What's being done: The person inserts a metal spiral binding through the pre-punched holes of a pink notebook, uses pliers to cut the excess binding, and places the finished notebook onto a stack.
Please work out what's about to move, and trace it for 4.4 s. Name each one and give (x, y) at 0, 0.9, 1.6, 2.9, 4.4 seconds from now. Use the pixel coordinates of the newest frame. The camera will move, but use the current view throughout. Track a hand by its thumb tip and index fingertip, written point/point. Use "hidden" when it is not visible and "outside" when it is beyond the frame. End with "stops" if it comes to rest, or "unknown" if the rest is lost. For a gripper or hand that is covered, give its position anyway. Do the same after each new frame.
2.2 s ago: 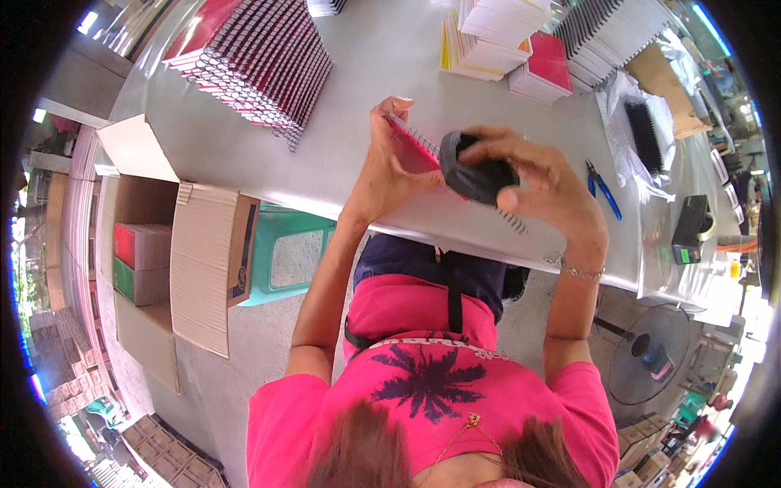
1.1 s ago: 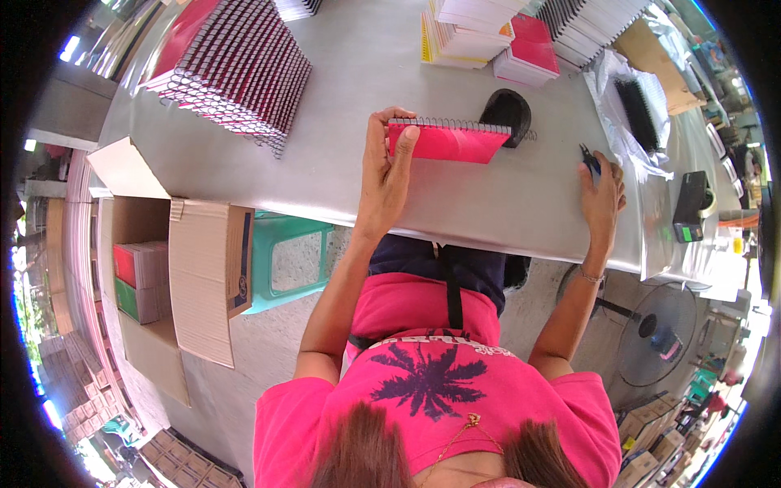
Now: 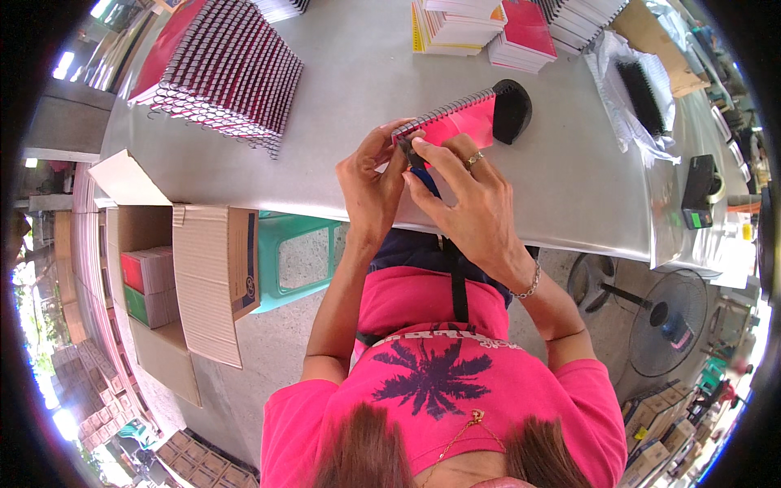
pink notebook: (451, 123) (162, 16) (171, 39) (163, 43) (163, 43)
pink notebook: (527, 24) (527, 24) (527, 24) (524, 23) (424, 152)
blue-handled cutting pliers: (417, 168) (586, 142) (598, 145) stops
black metal spiral coil: (444, 111) hidden (153, 25) hidden hidden
right hand: (416, 178)/(422, 143) (579, 123)/(583, 111) (553, 82)/(552, 69) (528, 49)/(526, 36) (644, 78)/(638, 63)

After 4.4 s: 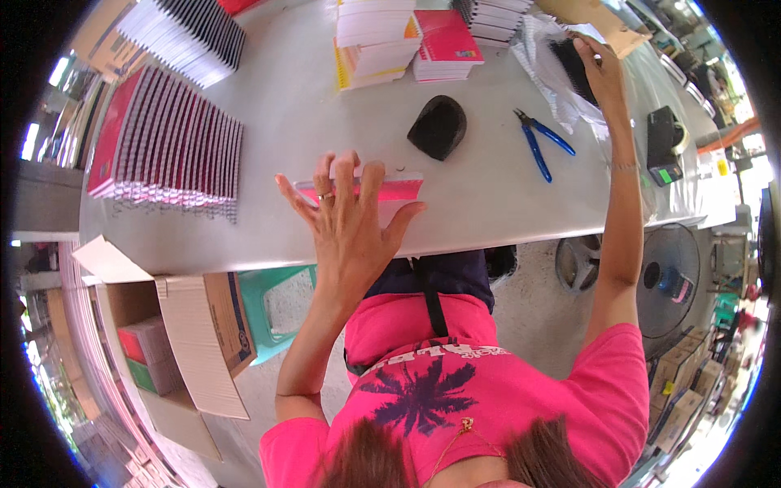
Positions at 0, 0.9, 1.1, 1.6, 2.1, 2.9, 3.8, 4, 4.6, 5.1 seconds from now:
black curved rubber pad: (437, 127) (437, 127) (437, 127) (437, 127) (437, 127) (433, 156) (424, 190) (417, 177) (414, 207) (379, 184)
black metal spiral coil: hidden (455, 165) (457, 169) (463, 165) (444, 175) (462, 215) (444, 218) (432, 211) (430, 224) (408, 210)
left hand: (405, 204)/(378, 173) (412, 184)/(386, 170) (412, 185)/(389, 169) (411, 185)/(385, 164) (396, 189)/(341, 166) (399, 197)/(346, 163) (398, 198)/(329, 155) (398, 206)/(328, 157) (407, 211)/(334, 155) (402, 210)/(336, 153)
right hand: (580, 51)/(571, 38) (448, 179)/(441, 158) (446, 180)/(440, 162) (435, 172)/(435, 162) (429, 172)/(431, 152) (444, 181)/(437, 164) (467, 209)/(442, 186) (446, 197)/(430, 179) (478, 214)/(441, 203) (419, 206)/(405, 185)

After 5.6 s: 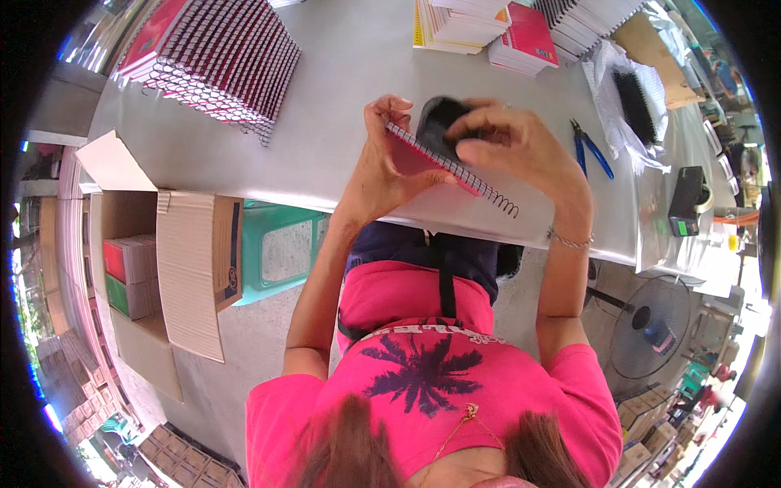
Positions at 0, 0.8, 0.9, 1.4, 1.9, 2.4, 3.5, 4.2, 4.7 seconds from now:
pink notebook: (430, 160) (450, 142) (449, 143) (454, 131) (411, 95) (122, 4) (170, 11) stops
pink notebook: (531, 34) (531, 34) (531, 34) (531, 34) (531, 34) (531, 34) (528, 28) (488, 113) (431, 134)
black curved rubber pad: (445, 128) (487, 99) stops
blue-handled cutting pliers: (586, 145) (548, 156) (490, 158) (419, 173) (484, 169) (554, 148) (572, 164) stops
black metal spiral coil: (455, 170) (462, 127) (465, 128) (459, 116) (412, 67) outside hidden hidden hidden
left hand: (450, 180)/(402, 111) (423, 135)/(411, 119) (420, 138)/(411, 122) (404, 143)/(412, 125) (357, 105)/(349, 76) unknown
right hand: (461, 155)/(455, 138) (528, 165)/(552, 130) (478, 184)/(497, 136) (415, 198)/(425, 157) (482, 182)/(476, 154) (538, 147)/(544, 127) (509, 59)/(513, 33) (512, 162)/(499, 130) (612, 106)/(617, 91)

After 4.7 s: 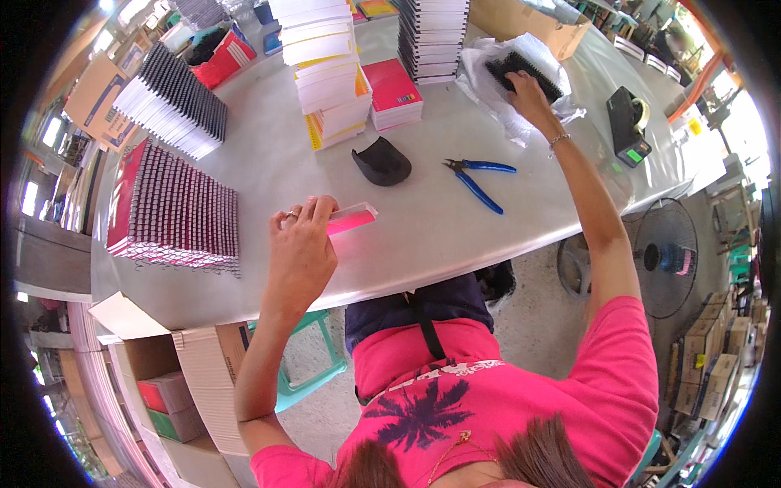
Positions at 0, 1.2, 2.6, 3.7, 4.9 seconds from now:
pink notebook: (342, 221) (331, 224) (327, 228) (337, 229) (344, 228)
black curved rubber pad: (382, 162) (382, 162) (382, 162) (386, 172) (405, 190)
black metal spiral coil: hidden (401, 191) (392, 195) (413, 218) (426, 223)
left hand: (322, 227)/(330, 211) (379, 211)/(343, 207) (365, 215)/(333, 196) (365, 234)/(314, 211) (373, 231)/(320, 208)
right hand: (513, 91)/(510, 74) (400, 198)/(386, 184) (377, 203)/(385, 194) (413, 198)/(403, 177) (422, 201)/(403, 198)

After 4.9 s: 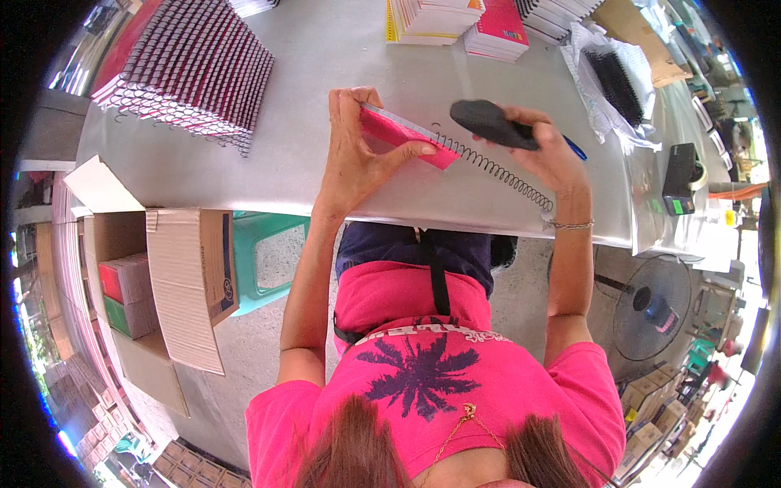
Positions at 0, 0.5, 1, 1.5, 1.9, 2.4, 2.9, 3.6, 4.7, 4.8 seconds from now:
pink notebook: (409, 135) (407, 140) (403, 144) (410, 152) (389, 136) (424, 139) (430, 126) (434, 122) (119, 6) (124, 17)
black curved rubber pad: (492, 124) (487, 145) (459, 134) (464, 128) (442, 157) (466, 87) (475, 94) stops
blue-handled cutting pliers: (574, 149) (574, 149) (574, 149) (574, 149) (574, 149) (574, 149) (566, 145) (393, 167) (547, 123) (548, 122)
black metal spiral coil: (493, 168) (487, 169) (463, 168) (441, 159) (427, 159) (434, 127) (441, 109) (431, 108) hidden (114, 9)
left hand: (430, 152)/(377, 104) (429, 151)/(374, 101) (421, 158)/(367, 108) (427, 163)/(373, 102) (417, 158)/(376, 95) (410, 134)/(379, 101) (392, 118)/(386, 113) (386, 135)/(391, 115) unknown
right hand: (510, 145)/(477, 132) (523, 158)/(480, 142) (488, 186)/(455, 149) (473, 143)/(454, 120) (461, 181)/(436, 140) (461, 106)/(469, 69) (548, 159)/(570, 136) (398, 194)/(410, 145) (537, 135)/(548, 111) (537, 134)/(548, 111)

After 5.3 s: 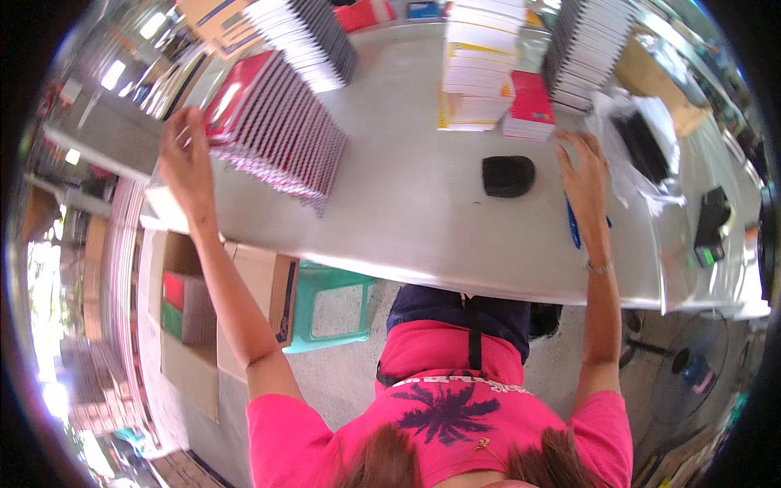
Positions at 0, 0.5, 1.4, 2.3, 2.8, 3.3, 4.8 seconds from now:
pink notebook: (530, 98) (530, 96) (547, 118) (429, 207) stops
left hand: (196, 109)/(192, 107) (351, 156)/(350, 147) (483, 193)/(488, 187) (426, 205)/(439, 198) (470, 219)/(447, 195) (476, 217)/(451, 191) (467, 217)/(447, 200)
right hand: (559, 152)/(561, 133) (543, 127)/(539, 115) (572, 144)/(566, 129) (632, 135)/(639, 127) (656, 123)/(653, 116) (637, 137)/(635, 128) (618, 138)/(607, 125)

